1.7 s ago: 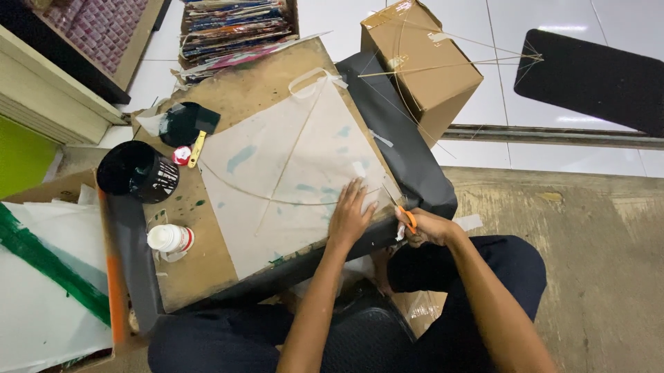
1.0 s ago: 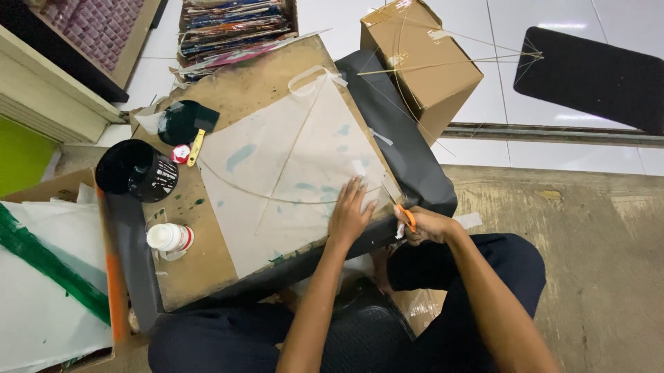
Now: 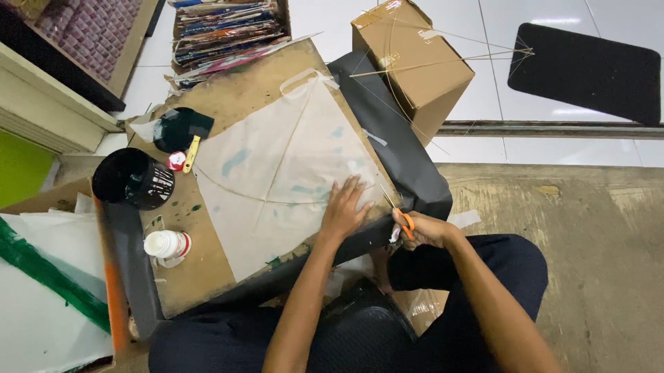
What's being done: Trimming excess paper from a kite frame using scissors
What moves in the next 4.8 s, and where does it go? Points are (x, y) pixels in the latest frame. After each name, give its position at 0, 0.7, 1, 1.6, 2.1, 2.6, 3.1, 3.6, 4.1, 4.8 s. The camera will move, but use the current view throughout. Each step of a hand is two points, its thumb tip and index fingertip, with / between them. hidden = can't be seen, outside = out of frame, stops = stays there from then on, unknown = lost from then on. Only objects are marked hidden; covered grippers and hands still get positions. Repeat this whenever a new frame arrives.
orange-handled scissors: (399, 214) (398, 214) (396, 213) (415, 205) (409, 221) (404, 219) (399, 218) (399, 220) (401, 221) (396, 219)
left hand: (375, 202)/(365, 183) (369, 208)/(368, 206) (369, 210)/(368, 209) (369, 213)/(369, 206) (370, 211)/(368, 206) (372, 213)/(368, 205) (374, 221)/(368, 201) (375, 217)/(373, 209) stops
right hand: (388, 215)/(402, 231) (388, 214)/(402, 231) (386, 210)/(402, 229) (407, 190)/(411, 216) (407, 211)/(415, 236) (396, 211)/(407, 232) (389, 211)/(400, 230) (389, 214)/(400, 231) (393, 215)/(402, 234) (384, 224)/(403, 239)

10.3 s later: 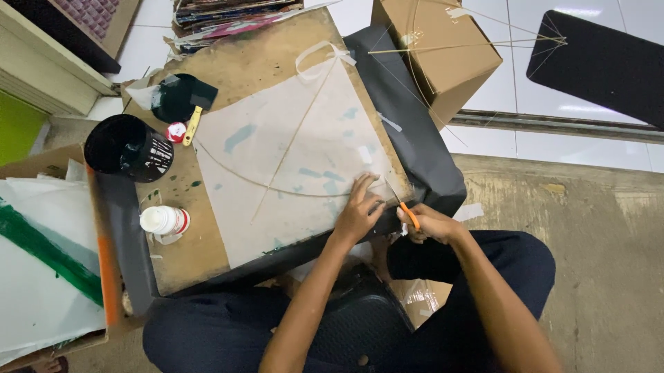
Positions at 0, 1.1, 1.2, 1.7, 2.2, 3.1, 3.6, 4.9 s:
left hand: (384, 202)/(380, 201) (383, 201)/(379, 197) (381, 198)/(379, 196) (384, 202)/(385, 185) (384, 207)/(385, 187) (381, 208)/(378, 203) (380, 208)/(379, 203) (363, 195)/(362, 185)
right hand: (393, 214)/(412, 230) (393, 221)/(417, 236) (392, 221)/(416, 237) (393, 210)/(406, 231) (396, 217)/(410, 240) (389, 216)/(402, 238) (388, 215)/(400, 238) (389, 220)/(411, 239)

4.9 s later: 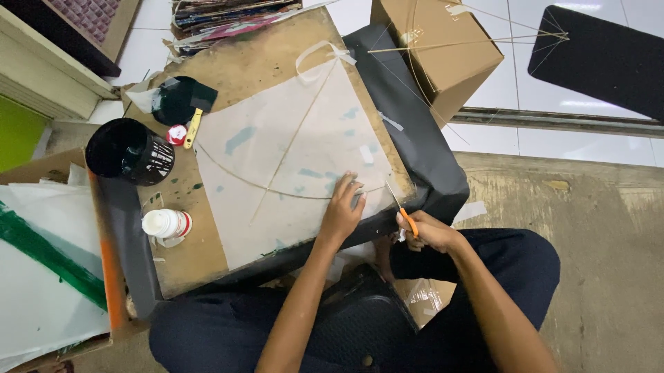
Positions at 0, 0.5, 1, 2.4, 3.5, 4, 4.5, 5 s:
orange-handled scissors: (403, 213) (401, 212) (402, 214) (439, 210) (409, 178) (410, 175) (424, 167) (418, 165)
white paper kite with bamboo frame: (285, 163) (285, 163) (285, 163) (289, 162) (302, 157) (307, 155) (321, 155) (302, 147)
left hand: (364, 195)/(363, 185) (364, 195)/(363, 186) (364, 196)/(362, 185) (362, 187)/(359, 165) (321, 193)/(314, 172) (315, 194)/(306, 173) (324, 181)/(300, 157) (270, 168)/(258, 134)
right hand: (391, 220)/(413, 239) (390, 215)/(413, 237) (389, 219)/(413, 239) (437, 206)/(421, 218) (405, 180)/(386, 185) (404, 174)/(385, 182) (415, 167)/(399, 174) (410, 164)/(395, 175)

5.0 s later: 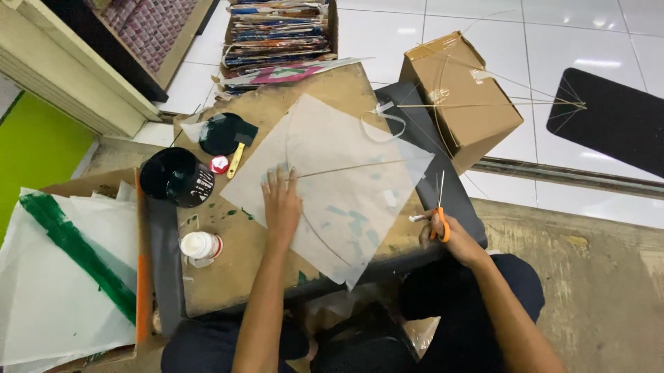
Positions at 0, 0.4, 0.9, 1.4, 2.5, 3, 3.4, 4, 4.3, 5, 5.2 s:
orange-handled scissors: (440, 213) (436, 212) (441, 212) (442, 211) (431, 214) (432, 216) (419, 225) (371, 259) (359, 259) (341, 263) (343, 262)
white paper kite with bamboo frame: (330, 184) (328, 180) (339, 185) (344, 186) (345, 170) (342, 163) (344, 162) (340, 154) stops
left hand: (300, 201)/(294, 170) (366, 224)/(339, 197) (342, 222)/(318, 199) (310, 212)/(293, 180) (362, 215)/(335, 191) (315, 203)/(300, 176) (350, 223)/(328, 193) (321, 224)/(307, 201) (295, 221)/(284, 206) (285, 231)/(280, 218) (286, 231)/(281, 221)
right hand: (433, 212)/(417, 219) (427, 212)/(413, 225) (432, 212)/(420, 227) (435, 209)/(419, 220) (423, 215)/(409, 221) (423, 217)/(411, 230) (412, 226)/(401, 236) (365, 264)/(362, 274) (353, 262)/(350, 276) (333, 269)/(343, 285) (335, 265)/(339, 283)

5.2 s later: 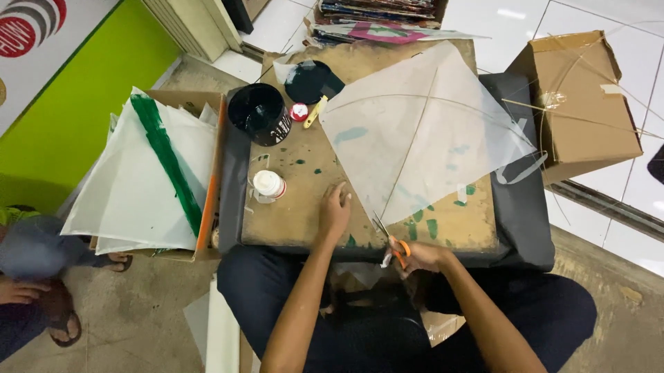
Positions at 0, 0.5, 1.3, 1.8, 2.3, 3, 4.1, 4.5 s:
orange-handled scissors: (392, 240) (392, 239) (437, 201) (442, 201) (447, 202) (456, 200) (497, 200) (499, 202)
white paper kite with bamboo frame: (419, 133) (423, 132) (430, 135) (424, 147) (426, 153) (418, 157) (410, 158) (412, 156)
left hand: (348, 195)/(344, 183) (354, 194)/(350, 181) (389, 201)/(386, 181) (388, 204)/(383, 178) (399, 214)/(389, 184) (404, 203)/(386, 174) (386, 216)/(400, 174) (428, 206)/(409, 174)
right hand: (386, 241)/(381, 258) (392, 234)/(381, 257) (440, 196)/(417, 208) (446, 196)/(424, 207) (451, 198)/(427, 208) (460, 196)/(433, 208) (503, 194)/(472, 201) (507, 195)/(475, 204)

